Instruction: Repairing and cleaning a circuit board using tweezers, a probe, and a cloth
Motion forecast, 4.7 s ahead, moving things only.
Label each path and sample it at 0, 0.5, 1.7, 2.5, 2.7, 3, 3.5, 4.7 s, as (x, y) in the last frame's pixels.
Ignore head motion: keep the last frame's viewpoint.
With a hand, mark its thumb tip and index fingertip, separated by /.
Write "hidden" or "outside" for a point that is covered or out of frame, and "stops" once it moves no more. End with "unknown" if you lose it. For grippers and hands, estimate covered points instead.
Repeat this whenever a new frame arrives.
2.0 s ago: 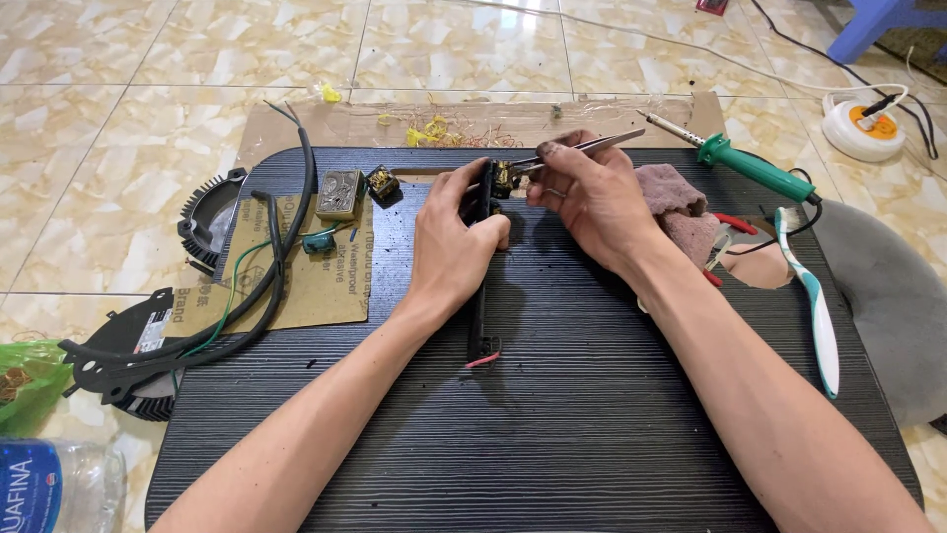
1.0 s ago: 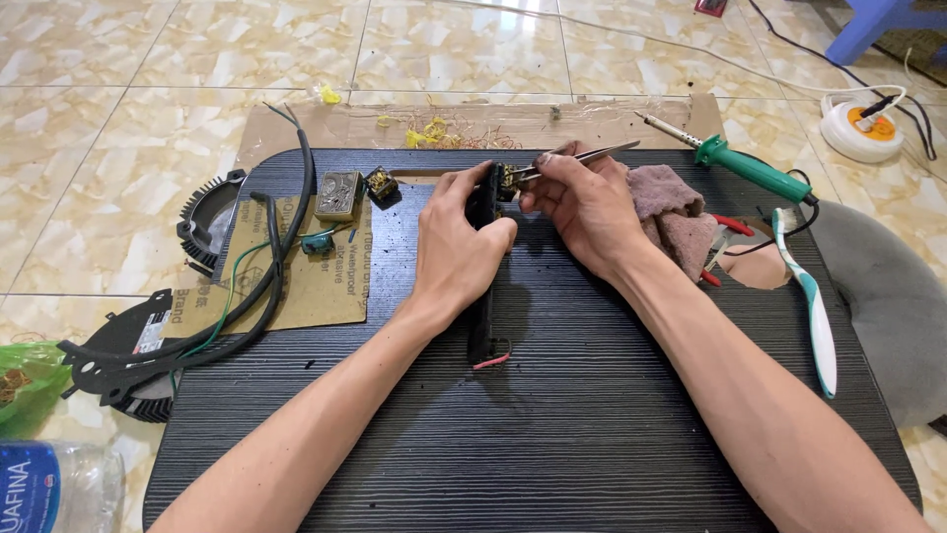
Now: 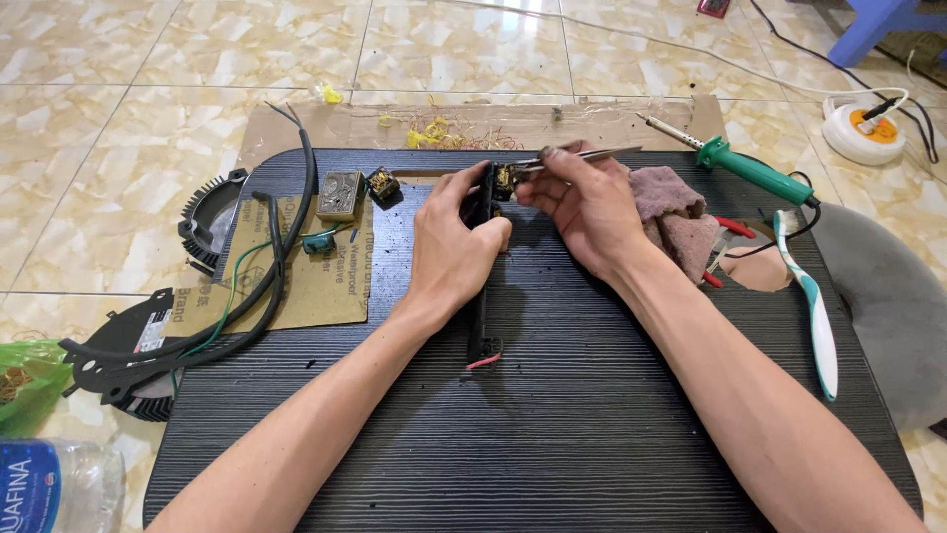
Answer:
metal tweezers: (576, 157) (575, 157) (574, 156) (573, 160) (573, 162) (576, 153) (614, 155) (567, 177)
left hand: (499, 235)/(490, 161) (497, 236)/(491, 161) (497, 237)/(492, 163) (498, 236)/(492, 162) (497, 237)/(491, 161) (498, 238)/(492, 161) (482, 238)/(478, 161) (508, 211)/(498, 173)
right hand: (545, 156)/(550, 159) (547, 156)/(550, 158) (545, 155)/(549, 156) (540, 156)/(546, 159) (538, 159)/(547, 162) (541, 150)/(551, 152) (572, 154)/(576, 152) (525, 182)/(537, 175)

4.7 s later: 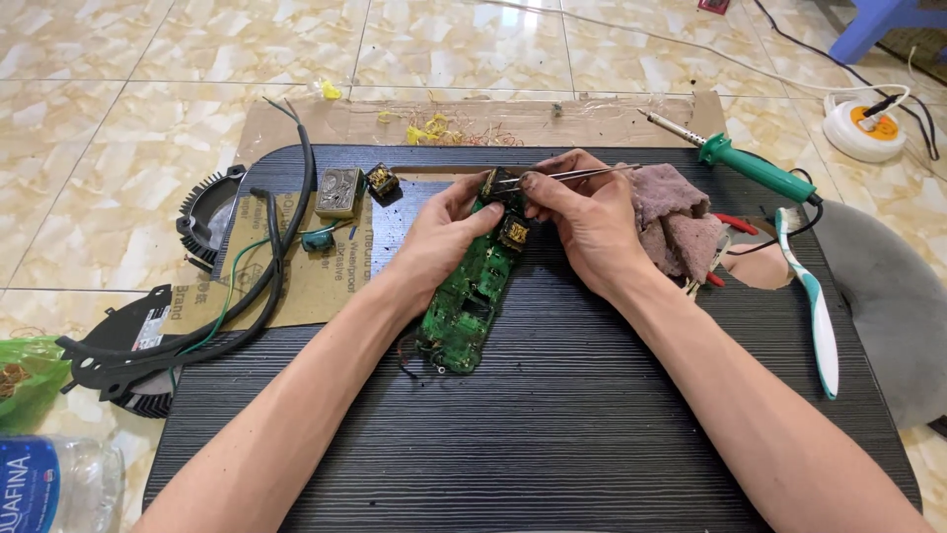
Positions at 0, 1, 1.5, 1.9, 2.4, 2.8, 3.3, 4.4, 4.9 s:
left hand: (507, 208)/(497, 169) (504, 210)/(506, 186) (506, 205)/(507, 175) (502, 207)/(507, 180) (508, 223)/(513, 192) (507, 212)/(507, 183) (502, 212)/(499, 181) (495, 208)/(493, 169) (497, 213)/(497, 173)
right hand: (524, 179)/(536, 173) (512, 188)/(526, 176) (521, 171)/(533, 167) (527, 170)/(542, 162) (531, 162)/(542, 154) (523, 174)/(538, 166) (543, 156)/(557, 151) (533, 166)/(543, 162) (536, 163)/(547, 160)

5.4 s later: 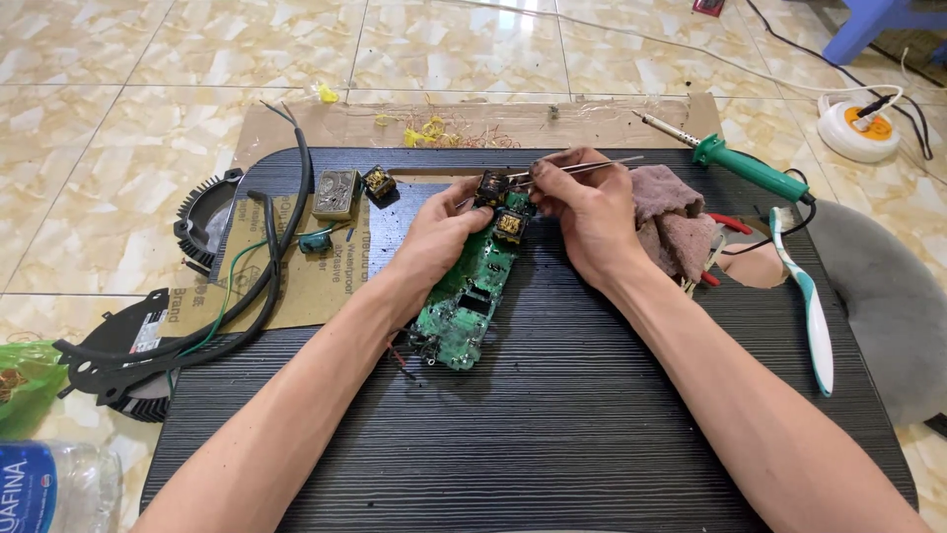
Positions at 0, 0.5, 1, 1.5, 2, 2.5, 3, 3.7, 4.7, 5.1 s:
metal tweezers: (576, 167) (576, 165) (575, 162) (584, 163) (575, 164) (575, 164) (579, 162) (568, 193) (568, 185) (576, 178)
right hand: (534, 166)/(546, 165) (538, 159)/(545, 160) (534, 159)/(545, 160) (543, 157)/(556, 163) (535, 161)/(543, 160) (534, 161)/(543, 164) (538, 154)/(548, 164) (511, 198)/(525, 191) (517, 183)/(534, 181) (530, 166)/(545, 171)

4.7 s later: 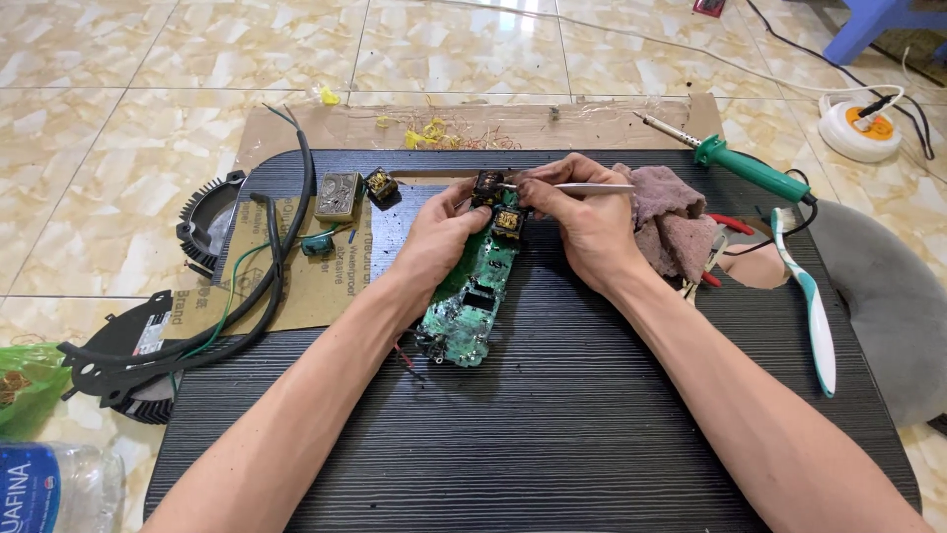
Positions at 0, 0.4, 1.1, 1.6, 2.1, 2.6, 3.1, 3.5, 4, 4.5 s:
green circuit board: (478, 271) (478, 273) (476, 264) (474, 261) (455, 243) (412, 196) (392, 182) (399, 187) (407, 199) (475, 248)
metal tweezers: (568, 187) (576, 179) (581, 174) (576, 178) (613, 189) (626, 299) (541, 190) (486, 246) (543, 216) (614, 185)
mauve cleaning cloth: (673, 216) (673, 216) (673, 216) (673, 216) (686, 211) (583, 226) (517, 157) (463, 198) (512, 171) (630, 159)
left hand: (491, 211)/(489, 175) (494, 222)/(490, 184) (472, 198)/(466, 166) (473, 198)/(468, 164) (460, 182)/(446, 141) (403, 132)/(410, 100) (376, 116)/(385, 93) (399, 113)/(425, 100) (404, 128)/(420, 104) (472, 183)/(467, 149)
right hand: (518, 185)/(535, 183) (530, 168)/(546, 172) (541, 166)/(554, 159) (535, 172)/(532, 158) (566, 179)/(574, 174) (569, 245)/(553, 230) (543, 174)/(501, 168) (481, 234)/(429, 233) (541, 194)/(488, 205) (590, 176)/(583, 153)

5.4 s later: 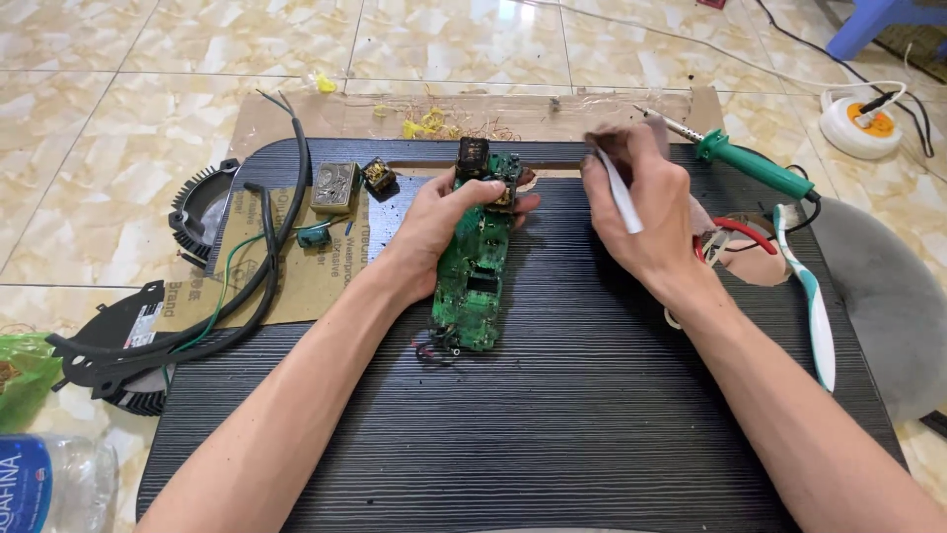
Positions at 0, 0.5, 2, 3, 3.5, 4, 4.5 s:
metal tweezers: (617, 185) (583, 178) (588, 181) (593, 169) (595, 171) (595, 172) (585, 179)
mauve cleaning cloth: (639, 155) (652, 173) stops
right hand: (588, 159)/(597, 137) (546, 171)/(550, 161) (533, 166)/(544, 168) (548, 163)/(555, 158) (550, 159)/(560, 167) (552, 156)/(559, 167) (533, 172)/(544, 169)

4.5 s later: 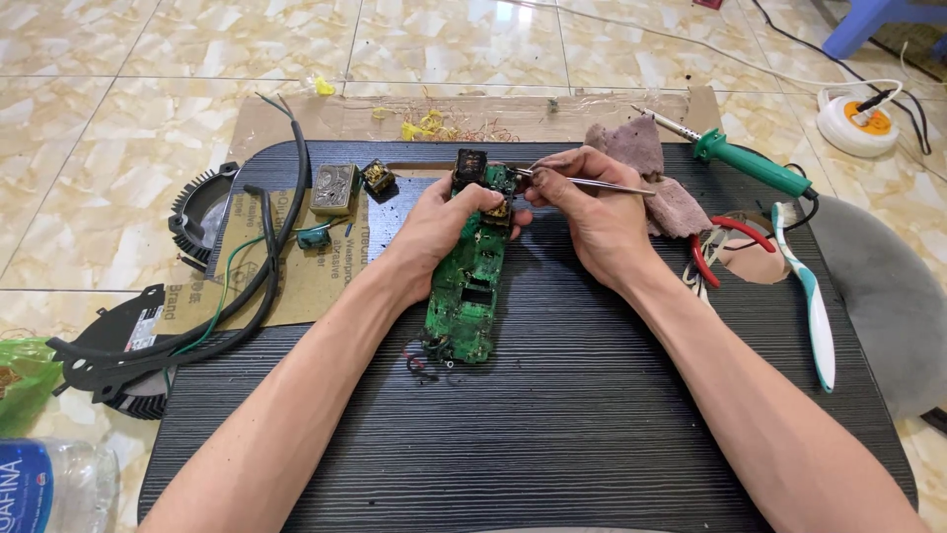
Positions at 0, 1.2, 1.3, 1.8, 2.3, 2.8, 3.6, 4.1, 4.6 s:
metal tweezers: (584, 181) (586, 178) (596, 173) (586, 174) (579, 185) (578, 187) (577, 193) (577, 191) (562, 209)
left hand: (505, 194)/(507, 184) (507, 191)/(507, 188) (505, 192)/(505, 187) (498, 199)/(504, 183) (525, 208)/(512, 178) (523, 210)/(511, 187) (517, 207)/(507, 185) (521, 210)/(511, 184) (513, 209)/(506, 184)
right hand: (532, 174)/(543, 171) (525, 172)/(535, 179) (547, 159)/(557, 169) (542, 180)/(541, 166) (527, 187)/(541, 174) (522, 189)/(538, 178) (516, 188)/(529, 179) (520, 186)/(534, 178) (509, 189)/(522, 196)

